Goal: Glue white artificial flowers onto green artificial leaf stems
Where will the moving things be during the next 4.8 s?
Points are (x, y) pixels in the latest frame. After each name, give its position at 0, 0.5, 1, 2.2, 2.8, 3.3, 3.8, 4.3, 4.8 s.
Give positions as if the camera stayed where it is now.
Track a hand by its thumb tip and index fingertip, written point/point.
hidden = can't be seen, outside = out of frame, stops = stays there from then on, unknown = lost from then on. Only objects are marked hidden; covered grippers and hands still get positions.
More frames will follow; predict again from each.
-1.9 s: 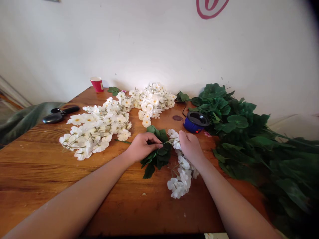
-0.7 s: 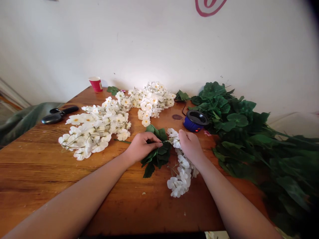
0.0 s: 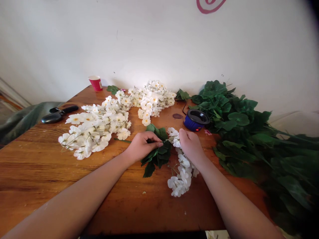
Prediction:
right hand: (181, 130)/(184, 142) (181, 129)/(181, 143) (181, 130)/(182, 144) (182, 130)/(185, 143) (178, 130)/(181, 142) (172, 145)/(171, 143) (171, 144)/(169, 146) (168, 144)/(167, 146) (168, 139)/(168, 141)

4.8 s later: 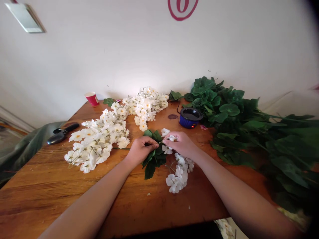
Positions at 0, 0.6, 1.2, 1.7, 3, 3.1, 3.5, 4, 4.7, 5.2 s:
left hand: (158, 145)/(158, 147) (158, 146)/(159, 147) (160, 145)/(158, 147) (160, 146)/(159, 147) (129, 126)/(124, 127) (123, 124)/(118, 124) (105, 120)/(99, 120) (145, 137)/(144, 134) (148, 141)/(150, 134) (151, 144)/(152, 125)

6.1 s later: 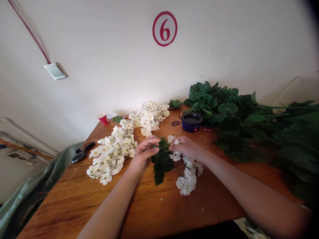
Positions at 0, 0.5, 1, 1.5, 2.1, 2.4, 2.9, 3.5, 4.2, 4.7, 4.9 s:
left hand: (159, 150)/(159, 142) (159, 151)/(158, 140) (159, 147)/(157, 141) (161, 151)/(158, 134) (162, 152)/(160, 137) (159, 147)/(159, 137) (159, 147)/(158, 139) stops

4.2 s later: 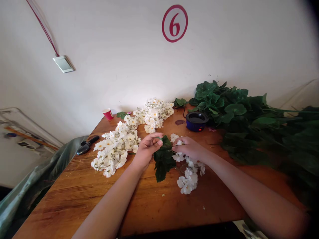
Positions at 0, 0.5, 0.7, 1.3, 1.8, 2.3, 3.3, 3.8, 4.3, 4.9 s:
left hand: (163, 143)/(162, 136) (161, 143)/(162, 138) (163, 144)/(161, 136) (162, 142)/(162, 139) (155, 137)/(164, 139) (161, 143)/(161, 133) (161, 142)/(161, 138) (157, 138)/(158, 137) (156, 138)/(154, 142) (154, 136)/(152, 139)

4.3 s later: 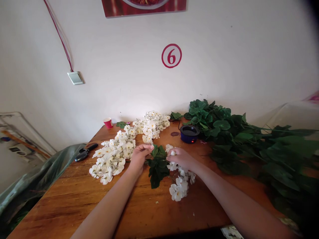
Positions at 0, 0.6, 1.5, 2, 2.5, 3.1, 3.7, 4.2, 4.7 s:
green leaf stem with white flowers: (161, 164) (162, 163) (163, 163) (167, 163) (167, 166) (157, 153) (156, 156) (153, 157) (160, 155)
left hand: (154, 147)/(151, 150) (152, 145)/(150, 148) outside (168, 164)/(172, 156) (161, 158)/(162, 157) (146, 141)/(147, 145) (144, 142)/(145, 147) (137, 141)/(141, 147) (150, 145)/(150, 150)
right hand: (168, 159)/(169, 159) (168, 159)/(170, 160) (171, 144)/(170, 144) (172, 152)/(176, 153) (172, 148)/(168, 147) (177, 138)/(174, 141) (177, 143)/(178, 147) (178, 145)/(177, 147) (185, 137)/(181, 140)

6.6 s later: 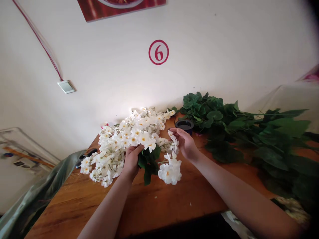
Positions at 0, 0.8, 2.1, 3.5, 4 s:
left hand: (145, 146)/(144, 150) (144, 147)/(142, 147) (144, 149)/(141, 143) unknown
right hand: (177, 131)/(172, 131) (163, 144)/(163, 142) (167, 143)/(169, 133) (172, 137)/(177, 131) (159, 150)/(159, 153)

